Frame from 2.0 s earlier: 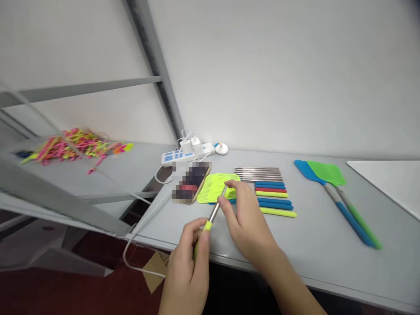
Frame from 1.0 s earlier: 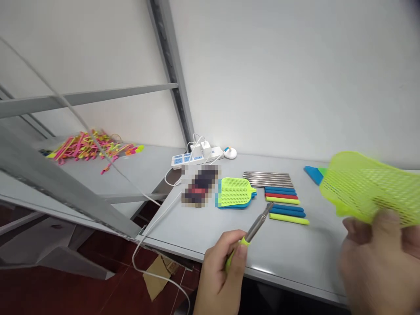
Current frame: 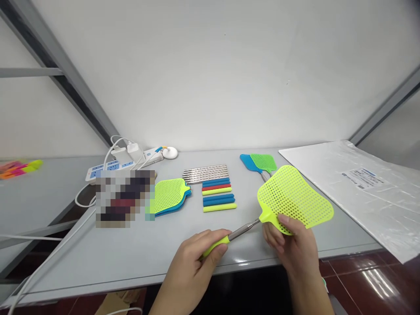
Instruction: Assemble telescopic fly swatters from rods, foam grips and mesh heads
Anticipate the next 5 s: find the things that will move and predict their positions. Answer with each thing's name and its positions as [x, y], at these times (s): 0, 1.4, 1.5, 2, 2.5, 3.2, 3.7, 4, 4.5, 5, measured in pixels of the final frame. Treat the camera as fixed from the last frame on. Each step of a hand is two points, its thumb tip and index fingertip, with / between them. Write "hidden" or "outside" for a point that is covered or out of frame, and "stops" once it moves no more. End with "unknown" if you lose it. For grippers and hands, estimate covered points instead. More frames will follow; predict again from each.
telescopic rod with yellow-green grip: [227, 239] [226, 243] [225, 245] [221, 269] [244, 300] [209, 249] [171, 242] [202, 241] [259, 237] [197, 249]
yellow-green mesh swatter head: [294, 199] [296, 207] [295, 207] [298, 214] [371, 265] [292, 207] [306, 201] [361, 211] outside [402, 228]
left hand: [223, 245]/[229, 229] [224, 250]/[229, 234] [223, 252]/[230, 235] [217, 278]/[228, 257] unknown
right hand: [276, 215]/[279, 232] [278, 220]/[282, 240] [276, 219]/[276, 237] [268, 221]/[268, 247] [283, 256]/[273, 277] [247, 219]/[229, 214] [271, 208]/[256, 214] [330, 205]/[311, 212] [308, 216]/[289, 222] [325, 204]/[321, 230]

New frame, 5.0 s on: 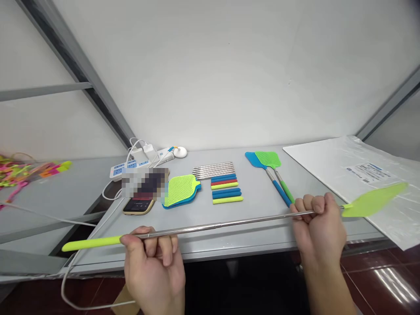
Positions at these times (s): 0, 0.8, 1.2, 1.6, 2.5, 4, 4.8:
telescopic rod with yellow-green grip: [210, 227] [241, 226] [255, 225] [267, 233] [226, 235] [252, 209] [300, 179]
yellow-green mesh swatter head: [375, 200] outside hidden hidden [364, 213] [327, 196] [292, 139]
left hand: [132, 229]/[148, 230] [170, 227]/[186, 227] [162, 228]/[172, 228] [143, 235]/[163, 243] [134, 231]/[145, 234] [220, 198]/[218, 209] [281, 231]/[286, 214]
right hand: [323, 192]/[319, 214] [308, 198]/[302, 222] [342, 198]/[342, 223] [353, 203]/[347, 218] [340, 204]/[304, 188] [303, 188]/[272, 180] [293, 182]/[290, 179]

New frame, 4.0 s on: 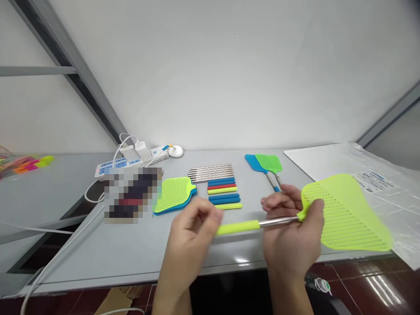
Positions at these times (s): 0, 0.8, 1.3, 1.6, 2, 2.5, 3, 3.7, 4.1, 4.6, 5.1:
telescopic rod with yellow-green grip: [256, 225] [306, 188] [304, 185] [295, 189] [293, 191] [291, 188] stops
yellow-green mesh swatter head: [345, 213] [296, 144] [287, 158] [280, 162] stops
left hand: [219, 212]/[217, 224] [288, 251]/[292, 230] [285, 240]/[287, 229] [274, 232]/[277, 224] [271, 230]/[273, 223] [267, 227]/[268, 217] [267, 224]/[266, 215] [279, 228]/[279, 220] [274, 227]/[275, 221] [234, 225]/[240, 218] [212, 226]/[216, 213]
right hand: [317, 203]/[280, 191] [299, 192]/[295, 188] [307, 193]/[304, 180] [301, 194]/[297, 185] [300, 198]/[294, 191] [312, 214]/[303, 201] [289, 211]/[306, 198] [288, 208]/[302, 197] unknown

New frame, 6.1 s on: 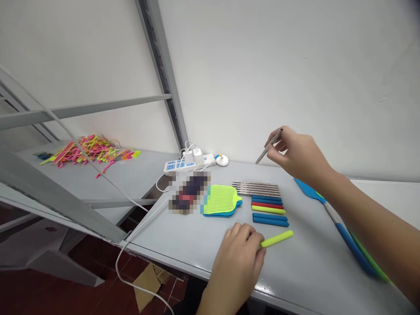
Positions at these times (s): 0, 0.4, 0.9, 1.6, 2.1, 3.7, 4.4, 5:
yellow-green foam grip: [272, 241] [245, 250] [280, 275] [289, 282] [241, 269] [189, 248] [204, 258] [194, 245]
steel telescopic rod: [269, 146] [404, 257] [404, 278] [361, 293] [313, 301] [193, 223] [213, 235] [195, 228]
yellow-green mesh swatter head: [221, 199] [221, 199] [221, 199] [221, 199] [221, 199] [217, 201] [232, 204] [219, 194]
left hand: [261, 249]/[266, 245] [248, 256]/[252, 254] [293, 285]/[295, 275] [304, 295]/[302, 283] [222, 232]/[242, 239] [189, 243]/[199, 238] [211, 256]/[220, 247] [200, 245]/[207, 235]
right hand: [271, 150]/[270, 146] [406, 247]/[407, 232] [419, 272]/[415, 257] [349, 290]/[348, 284] [310, 307]/[308, 304] [208, 220]/[211, 189] [253, 217]/[240, 210] [229, 201]/[225, 210]

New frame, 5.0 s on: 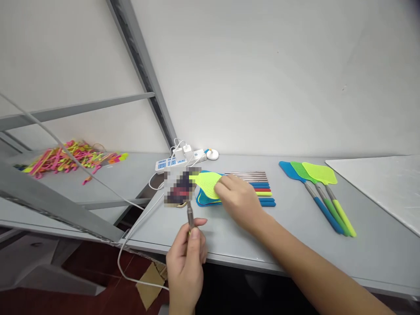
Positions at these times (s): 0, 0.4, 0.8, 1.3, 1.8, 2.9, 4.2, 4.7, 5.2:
yellow-green foam grip: [191, 231] [200, 238] [210, 245] hidden hidden hidden hidden [294, 234] [284, 232]
steel telescopic rod: [190, 215] [168, 218] [221, 218] [325, 268] [323, 251] [321, 226] [316, 221] [274, 194] [259, 213]
yellow-green mesh swatter head: [210, 184] [206, 194] [299, 182] [381, 231] [382, 226] [390, 191] [374, 175] [252, 136] [219, 175]
left hand: [196, 229]/[202, 221] [174, 230]/[184, 223] [221, 233]/[225, 226] [320, 285]/[329, 287] [324, 268]/[332, 267] [309, 229]/[309, 248] [315, 231]/[315, 248] unknown
right hand: [220, 189]/[217, 197] [212, 194]/[214, 199] [308, 187]/[312, 176] [339, 196]/[344, 212] [347, 195]/[354, 208] [365, 200]/[366, 208] [331, 194]/[322, 206] [286, 215]/[272, 209] [270, 230]/[264, 225]

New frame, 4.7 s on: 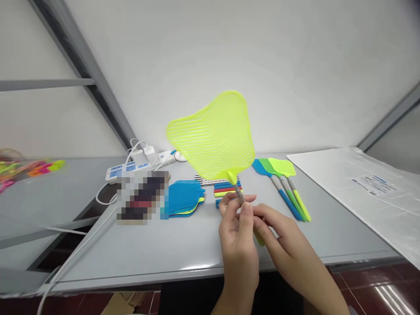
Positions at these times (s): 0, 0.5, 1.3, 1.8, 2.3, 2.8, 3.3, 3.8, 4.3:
yellow-green foam grip: [259, 237] [251, 235] hidden hidden [317, 231] [357, 262] outside outside outside
steel telescopic rod: [240, 197] [227, 219] [249, 216] [235, 220] [224, 216] [226, 241] [257, 264] [277, 243] [280, 250]
yellow-green mesh swatter head: [215, 136] [179, 183] [203, 190] [169, 194] [129, 196] [91, 242] outside [6, 267] outside
right hand: [251, 218]/[239, 213] [238, 236]/[233, 231] [246, 221]/[242, 218] [240, 225]/[255, 242] [251, 226]/[259, 237] [253, 248]/[268, 250] [367, 274]/[393, 284] [399, 254]/[396, 248] [354, 270]/[369, 280]

